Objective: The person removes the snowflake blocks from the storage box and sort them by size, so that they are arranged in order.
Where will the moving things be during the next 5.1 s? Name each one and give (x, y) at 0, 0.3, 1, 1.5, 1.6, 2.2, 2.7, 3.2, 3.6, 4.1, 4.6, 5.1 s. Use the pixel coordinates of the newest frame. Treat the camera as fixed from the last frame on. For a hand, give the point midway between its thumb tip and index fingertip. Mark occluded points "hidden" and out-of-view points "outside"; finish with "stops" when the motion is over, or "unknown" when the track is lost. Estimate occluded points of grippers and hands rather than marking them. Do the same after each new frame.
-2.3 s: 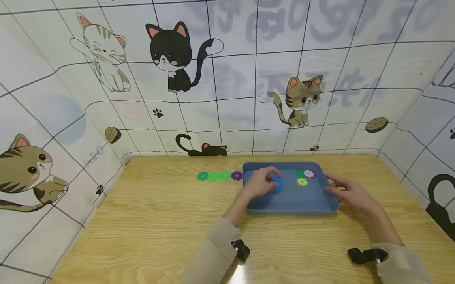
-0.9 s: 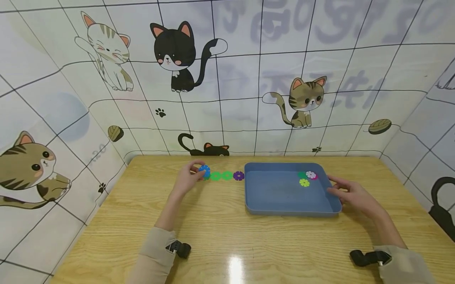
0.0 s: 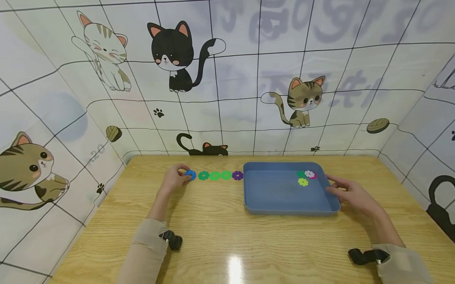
left hand: (192, 174) (194, 175) (194, 172) (213, 169) (219, 169) (259, 178) (288, 185) (302, 187) (307, 184) (309, 183) (308, 190) (302, 186)

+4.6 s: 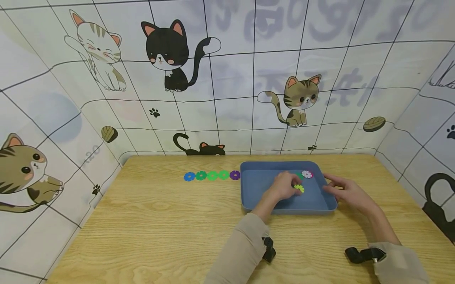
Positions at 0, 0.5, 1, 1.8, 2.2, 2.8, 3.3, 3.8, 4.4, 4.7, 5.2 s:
yellow snowflake block: (299, 189) (294, 187) (276, 179) (226, 171) (203, 171) (178, 175) stops
left hand: (305, 189) (299, 185) (280, 177) (230, 170) (205, 168) (181, 172) (179, 176) (179, 175) (189, 168) (205, 168) (237, 173)

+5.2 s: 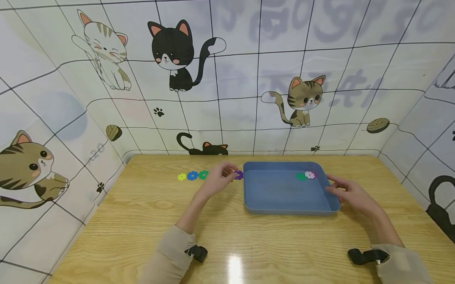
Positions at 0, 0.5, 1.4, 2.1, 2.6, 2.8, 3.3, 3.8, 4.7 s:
small dark green snowflake block: (301, 177) (301, 177) (301, 177) (301, 178) (299, 186) (297, 186) (291, 184) (279, 179) (229, 171)
left hand: (240, 173) (273, 182) (304, 182) (307, 179) (306, 188) (305, 189) (296, 183) (283, 177) (232, 171)

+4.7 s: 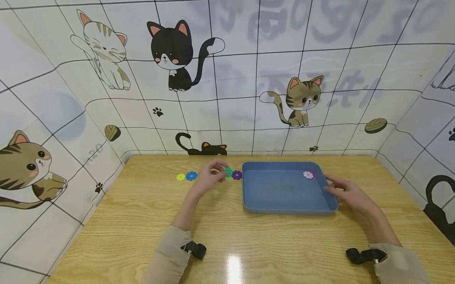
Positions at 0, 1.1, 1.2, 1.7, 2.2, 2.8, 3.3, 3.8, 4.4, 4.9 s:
small dark green snowflake block: (227, 171) (173, 176) stops
left hand: (231, 170) (174, 174) (172, 175) (172, 176) (173, 175) (188, 168) (222, 171) (260, 181) (288, 190) (305, 186)

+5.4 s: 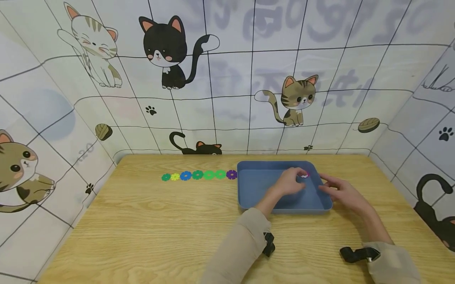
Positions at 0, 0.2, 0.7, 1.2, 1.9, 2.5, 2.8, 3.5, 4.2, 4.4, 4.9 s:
white snowflake block: (304, 174) (304, 174) (303, 176) (296, 185) (286, 182) (253, 173) (224, 169) (168, 170) (156, 178) stops
pink snowflake block: (307, 174) (307, 174) (306, 176) (297, 185) stops
left hand: (310, 180) (310, 178) (310, 179) (304, 188) (289, 180) (256, 170) (227, 166) (169, 168) (157, 177) stops

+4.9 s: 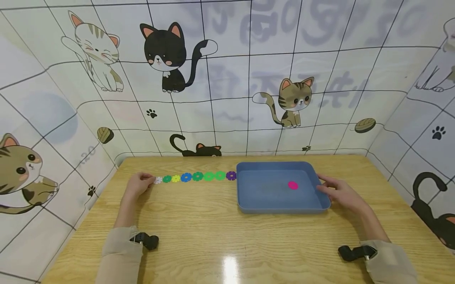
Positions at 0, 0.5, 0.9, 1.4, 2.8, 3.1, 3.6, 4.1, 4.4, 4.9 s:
pink snowflake block: (293, 185) (293, 185) (293, 185) (293, 185) (293, 185) (293, 185) (293, 186) (289, 192) stops
left hand: (156, 179) (156, 179) (166, 171) (199, 166) (292, 188) (297, 188) (301, 187) (296, 192) (293, 195) (294, 191)

